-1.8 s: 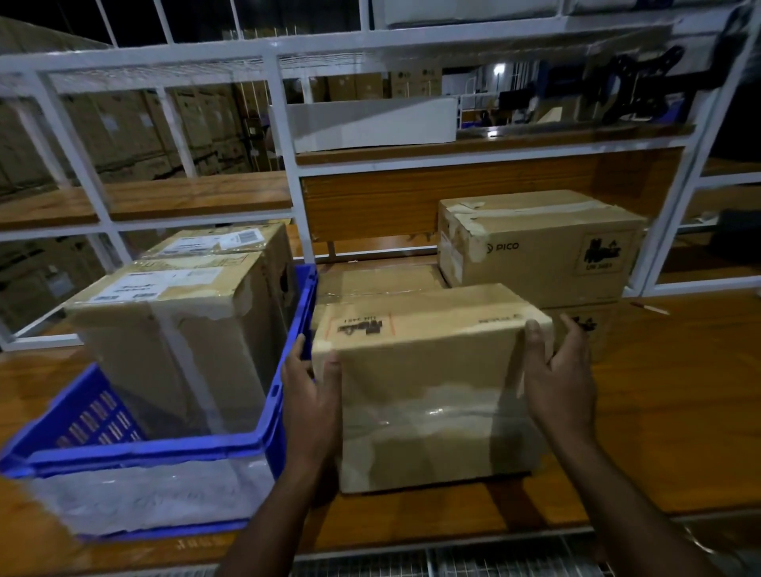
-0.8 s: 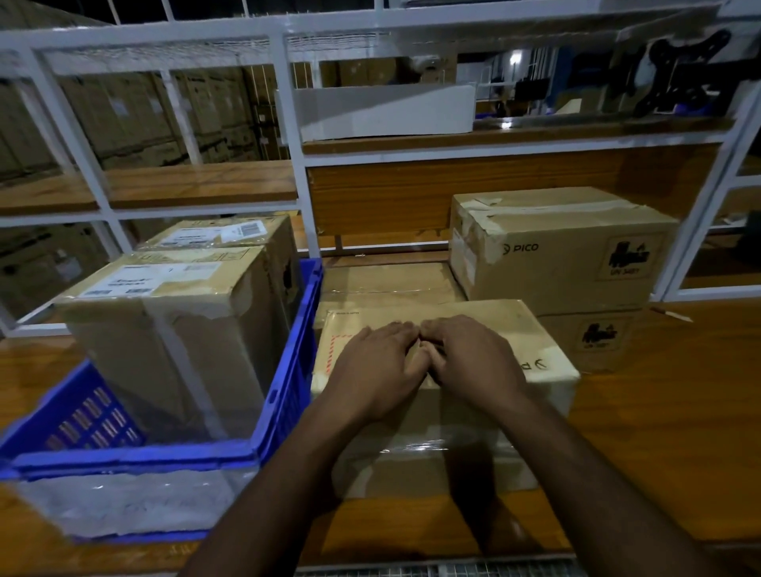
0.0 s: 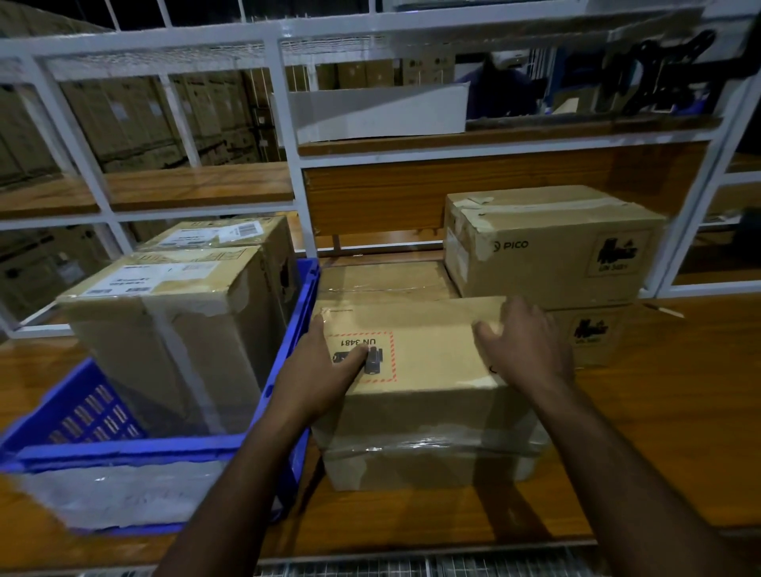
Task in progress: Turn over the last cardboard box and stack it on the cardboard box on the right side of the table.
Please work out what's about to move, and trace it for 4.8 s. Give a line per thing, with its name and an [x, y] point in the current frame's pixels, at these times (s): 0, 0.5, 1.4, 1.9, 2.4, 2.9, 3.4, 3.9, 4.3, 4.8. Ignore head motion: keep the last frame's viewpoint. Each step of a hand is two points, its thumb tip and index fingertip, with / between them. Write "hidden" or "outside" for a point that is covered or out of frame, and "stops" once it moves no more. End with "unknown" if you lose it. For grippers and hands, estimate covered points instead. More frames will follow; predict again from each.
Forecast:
taped brown cardboard box: [428, 390] [450, 426] [451, 441] [439, 440] [441, 407] [431, 388] [434, 385] [430, 384] [438, 383] [478, 371]
left hand: [366, 344]/[332, 309] [351, 362]/[346, 378] [433, 416]/[405, 367] [409, 386]/[369, 349] [392, 360]/[315, 305] [374, 355]/[349, 333] [418, 348]/[420, 320] [373, 337]/[362, 305] [367, 347]/[332, 318] [374, 372]/[354, 364]
right hand: [477, 320]/[507, 306] [547, 340]/[558, 358] [449, 406]/[460, 348] [466, 365]/[478, 349] [507, 325]/[571, 289] [491, 342]/[505, 338] [431, 337]/[429, 338] [473, 327]/[482, 325] [526, 346]/[570, 334] [526, 278]/[545, 258]

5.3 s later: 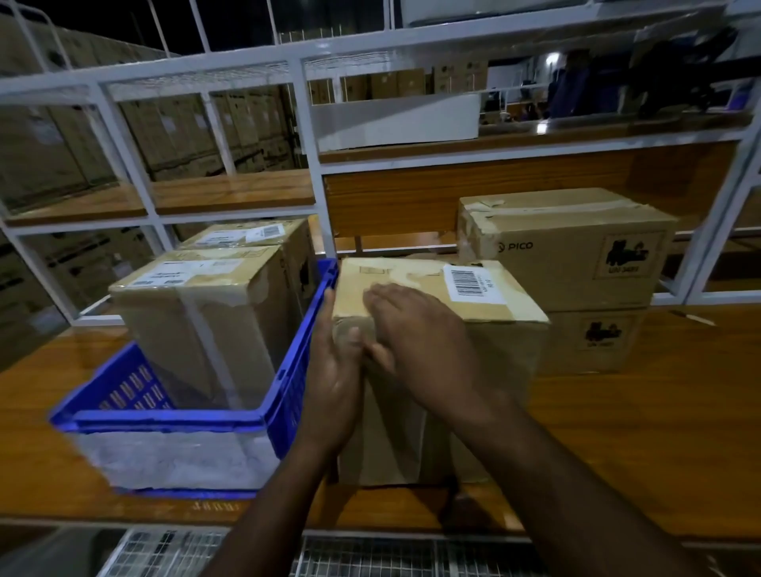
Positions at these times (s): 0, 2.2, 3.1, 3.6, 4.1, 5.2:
taped brown cardboard box: [438, 363] [436, 274] [403, 399] [399, 396] [466, 368] [388, 279]
left hand: [352, 327]/[337, 290] [247, 322]/[289, 264] [364, 352]/[360, 314] [376, 366]/[353, 311] [340, 412]/[324, 402] [244, 313]/[265, 297]
right hand: [358, 337]/[363, 279] [612, 265]/[613, 221] [430, 350]/[444, 326] [411, 365]/[433, 322] [537, 353]/[569, 320] [485, 301]/[501, 287]

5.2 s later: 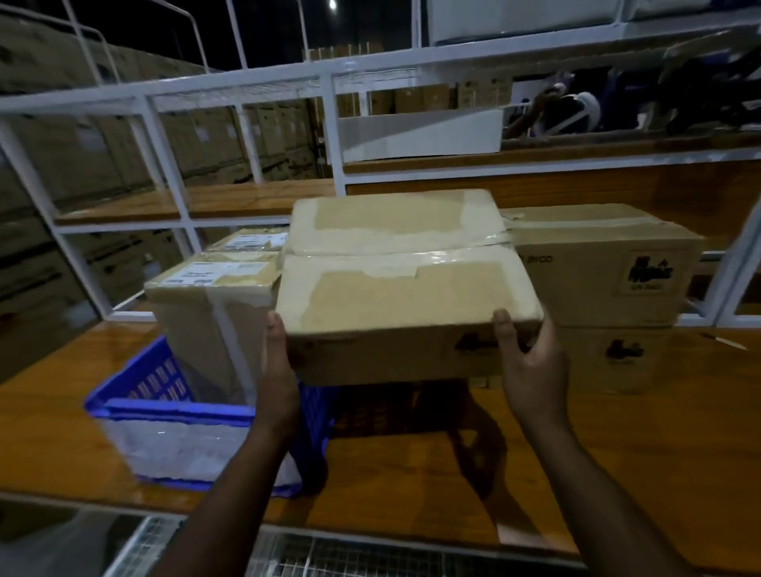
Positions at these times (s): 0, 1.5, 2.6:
taped brown cardboard box: [407, 285] [411, 267] [409, 266]
left hand: [268, 312]/[288, 298] [398, 278]/[376, 236] [391, 301]/[383, 252]
right hand: [502, 310]/[518, 298] [447, 305]/[475, 269] [431, 310]/[465, 265]

